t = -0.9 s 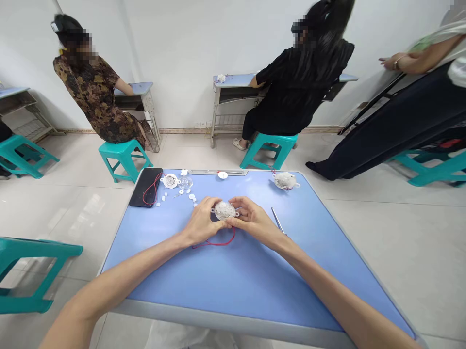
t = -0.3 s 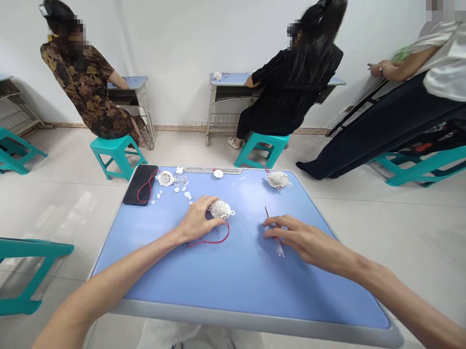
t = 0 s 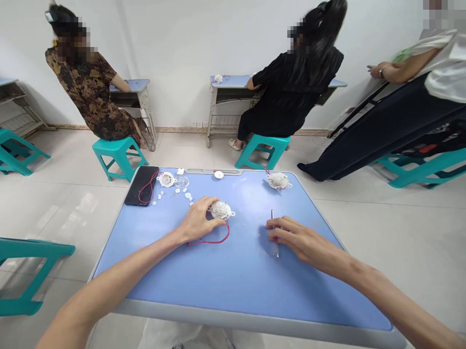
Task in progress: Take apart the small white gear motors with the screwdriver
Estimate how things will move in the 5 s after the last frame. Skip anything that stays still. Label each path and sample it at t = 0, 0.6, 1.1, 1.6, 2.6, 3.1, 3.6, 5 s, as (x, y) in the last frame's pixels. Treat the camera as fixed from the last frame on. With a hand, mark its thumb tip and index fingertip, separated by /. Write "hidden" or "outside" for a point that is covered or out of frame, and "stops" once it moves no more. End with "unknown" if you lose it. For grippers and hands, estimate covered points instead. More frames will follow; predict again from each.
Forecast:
white gear motor with red wire: (221, 210) (222, 210) (222, 211) (225, 212) (234, 218) (235, 217) (235, 218) (240, 219)
small screwdriver with clear and red handle: (275, 234) (277, 199) (259, 186) (246, 208) (264, 230) (259, 228) (257, 227) (265, 229)
left hand: (226, 223)/(224, 205) (225, 222)/(224, 202) (224, 222)/(225, 202) (223, 223)/(231, 196) (206, 199)/(209, 196) (190, 179)/(196, 183) (184, 188)/(188, 193) (199, 190)/(203, 195)
right hand: (282, 235)/(272, 244) (279, 202)/(274, 189) (269, 175)/(265, 171) (223, 196)/(230, 201) (234, 212)/(233, 211) (235, 211)/(235, 211) (235, 210)/(233, 211) (240, 210)/(235, 211)

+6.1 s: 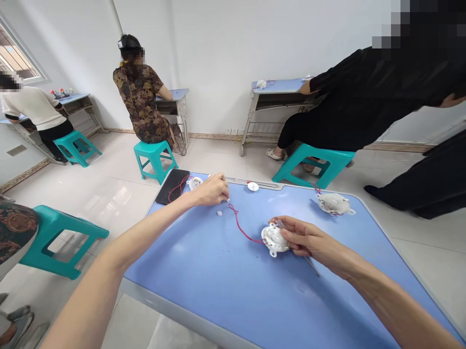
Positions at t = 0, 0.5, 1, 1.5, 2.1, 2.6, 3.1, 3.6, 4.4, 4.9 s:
left hand: (227, 199)/(229, 204) (208, 192)/(213, 197) (215, 198)/(216, 200) (214, 200)/(218, 200) (222, 213)/(223, 216) (215, 193)/(218, 196) (218, 196)/(220, 199) (219, 197)/(222, 200) (225, 194)/(231, 198) (227, 196)/(230, 202)

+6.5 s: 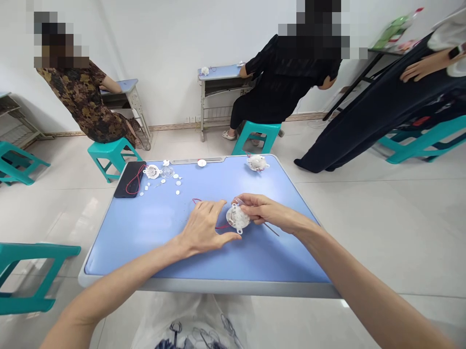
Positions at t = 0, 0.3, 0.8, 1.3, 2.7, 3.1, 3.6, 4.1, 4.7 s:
white gear motor with red wire: (238, 217) (241, 213) (225, 214) (213, 216) (211, 211) stops
small screwdriver with clear and red handle: (262, 222) (258, 215) (241, 227) (233, 226) (228, 188) (226, 188) (221, 188) (217, 189) (216, 188)
left hand: (241, 239)/(231, 205) (244, 238)/(233, 209) (235, 235)/(224, 205) (223, 231)/(217, 208) (217, 225)/(213, 204) (215, 224)/(213, 202) (218, 223)/(214, 202) stops
right hand: (235, 209)/(236, 208) (241, 205)/(244, 209) (227, 207)/(232, 211) (221, 206)/(225, 212) (235, 183)/(231, 176) (229, 182)/(224, 175) (222, 185)/(214, 178) (217, 184)/(214, 185) (218, 182)/(215, 182)

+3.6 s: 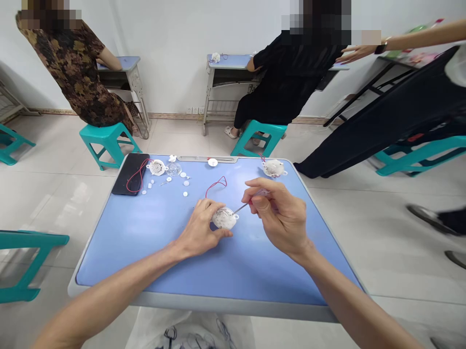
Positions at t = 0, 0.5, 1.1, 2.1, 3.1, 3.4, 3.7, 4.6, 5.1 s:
right hand: (254, 196)/(245, 187) (247, 194)/(243, 195) (249, 192)/(246, 192) (248, 190)/(248, 193) (248, 195)/(243, 187) (247, 194)/(251, 177) (254, 194)/(246, 185) stops

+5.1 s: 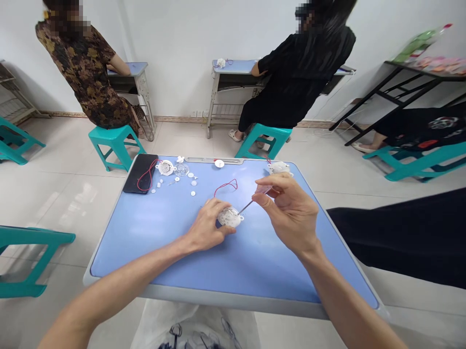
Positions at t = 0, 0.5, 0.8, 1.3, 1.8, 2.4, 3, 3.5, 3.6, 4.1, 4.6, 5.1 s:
small screwdriver with clear and red handle: (256, 198) (255, 198) (256, 196) (283, 208) (278, 225) hidden hidden hidden hidden (274, 223) stops
tiny metal screw: hidden hidden hidden hidden hidden hidden hidden hidden hidden (232, 200) (222, 179) (219, 176)
right hand: (255, 195)/(256, 183) (253, 196)/(251, 183) (264, 191)/(258, 178) (268, 198)/(262, 190) (262, 210)/(260, 199) (240, 214)/(238, 217) (240, 212)/(238, 219) (242, 212)/(235, 217) (241, 214)/(234, 218) (239, 198)/(234, 201) (227, 179)/(222, 182) (225, 175)/(219, 180)

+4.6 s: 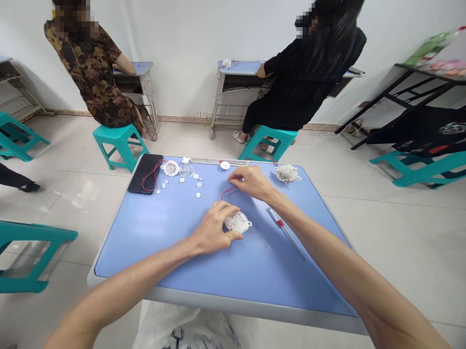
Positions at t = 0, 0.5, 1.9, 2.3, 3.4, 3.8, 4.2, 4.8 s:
small screwdriver with clear and red handle: (282, 228) (282, 228) (288, 231) (296, 221) (258, 227) (256, 226) (254, 224) (252, 222)
right hand: (233, 180)/(228, 183) (231, 177)/(225, 182) (271, 216)/(271, 206) (287, 205)/(283, 199) (259, 221)/(261, 211) (258, 220)/(258, 209) (259, 218)/(257, 204) (245, 216)/(243, 211)

